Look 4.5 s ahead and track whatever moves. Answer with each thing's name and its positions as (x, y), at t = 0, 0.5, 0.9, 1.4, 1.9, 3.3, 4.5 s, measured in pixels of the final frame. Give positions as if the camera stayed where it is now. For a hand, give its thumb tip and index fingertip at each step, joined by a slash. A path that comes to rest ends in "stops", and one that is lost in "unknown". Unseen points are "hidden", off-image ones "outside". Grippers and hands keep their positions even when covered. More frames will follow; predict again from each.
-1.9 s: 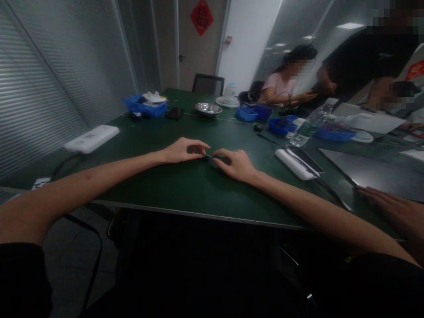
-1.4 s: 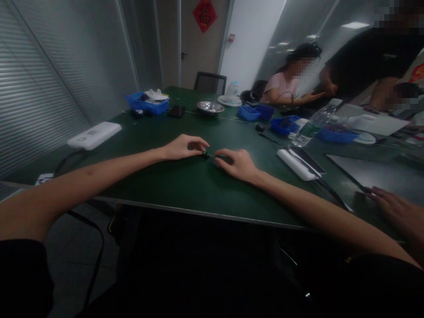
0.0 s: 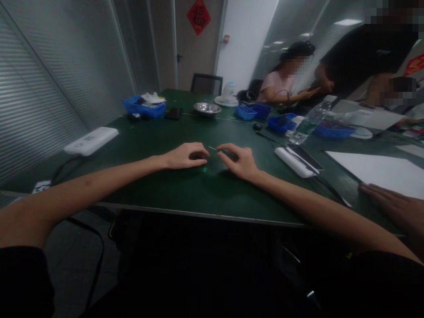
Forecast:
small green-handled screwdriver: (222, 152) (221, 153) (220, 154) (219, 155) (219, 155) (219, 158) (216, 161)
small black plastic part: (199, 156) (180, 145) (168, 138) (155, 130) (155, 130) (204, 160) (201, 158)
left hand: (206, 164)/(211, 160) (199, 162)/(204, 160) (167, 135)/(165, 133) (154, 119)/(153, 114) (155, 124)/(153, 122) (202, 163)/(204, 158) (200, 160)/(203, 157)
right hand: (220, 155)/(217, 150) (219, 157)/(216, 152) (219, 159)/(215, 153) (219, 160)/(215, 154) (219, 160)/(214, 155) (217, 161)/(214, 157) (215, 165)/(210, 159)

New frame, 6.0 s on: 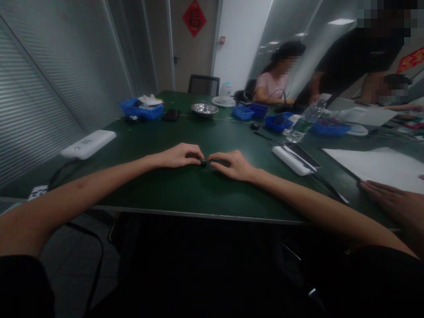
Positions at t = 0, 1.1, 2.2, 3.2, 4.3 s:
small green-handled screwdriver: (215, 162) (216, 156) (215, 160) hidden (218, 152)
left hand: (200, 164)/(204, 163) (197, 161)/(203, 158) (199, 161)/(204, 157) (211, 175)/(221, 164) (210, 167)/(216, 161)
right hand: (214, 166)/(208, 160) (214, 159)/(211, 155) (214, 165)/(209, 160) (215, 166)/(207, 161) (220, 155)/(216, 150)

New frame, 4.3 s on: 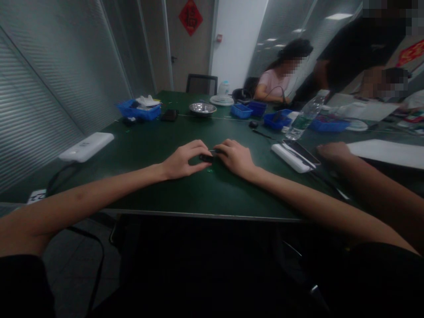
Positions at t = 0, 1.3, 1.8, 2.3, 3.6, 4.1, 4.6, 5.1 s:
small black plastic part: (206, 158) (135, 124) (141, 127) (146, 130) stops
left hand: (208, 167)/(214, 160) (138, 127)/(138, 122) (145, 127)/(146, 122) unknown
right hand: (219, 154)/(214, 150) (220, 155)/(216, 149) (220, 154)/(216, 149) (220, 154)/(213, 146) (234, 145)/(233, 139) stops

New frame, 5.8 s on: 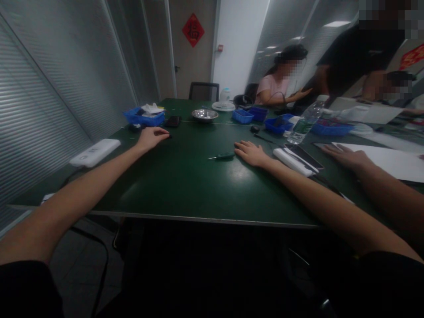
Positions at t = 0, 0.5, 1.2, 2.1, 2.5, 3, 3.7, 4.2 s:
small green-handled screwdriver: (223, 156) (223, 156) (220, 159) (220, 159) (218, 160) (216, 160) (214, 159) (213, 161)
small black plastic part: (168, 136) (202, 160) stops
left hand: (169, 137)/(169, 134) (202, 163)/(204, 159) stops
right hand: (235, 150)/(235, 144) (227, 161)/(222, 155) (224, 163)/(221, 159) (224, 163)/(221, 158) (223, 165)/(220, 159) (221, 165)/(219, 160) (219, 164)/(215, 158) (217, 163)/(214, 160)

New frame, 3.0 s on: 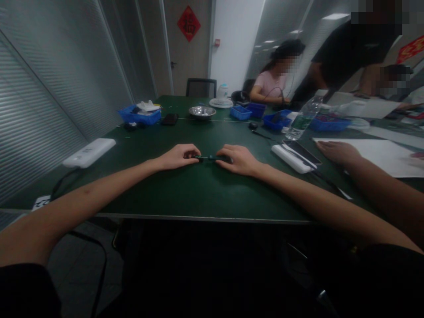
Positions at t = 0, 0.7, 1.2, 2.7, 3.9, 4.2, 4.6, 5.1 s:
small black plastic part: (199, 159) (200, 159) (200, 160) (202, 162) (202, 164) (202, 164) (183, 146) (142, 134)
left hand: (198, 162)/(200, 158) (199, 161)/(200, 158) (199, 162)/(200, 158) (202, 165)/(204, 162) (200, 166)/(205, 164) (200, 166)/(205, 164) (182, 148)/(185, 145) (145, 137)/(141, 134)
right hand: (219, 163)/(217, 158) (218, 162)/(213, 156) (215, 161)/(212, 158) (209, 164)/(208, 161) (214, 166)/(213, 163) stops

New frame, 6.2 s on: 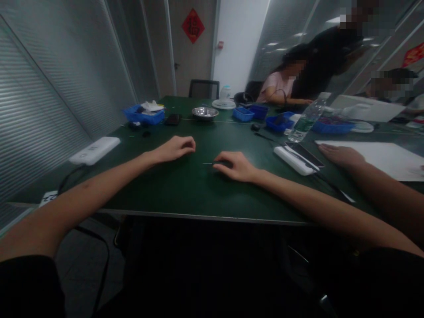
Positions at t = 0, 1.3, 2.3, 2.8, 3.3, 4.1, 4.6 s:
small black plastic part: (146, 134) (146, 134) hidden hidden (166, 134) (204, 160) (207, 161)
left hand: (193, 152)/(194, 151) (144, 129)/(145, 127) (145, 131)/(146, 130) (146, 132)/(145, 131) (165, 137)/(164, 136) (200, 162)/(203, 160) (203, 165)/(207, 163)

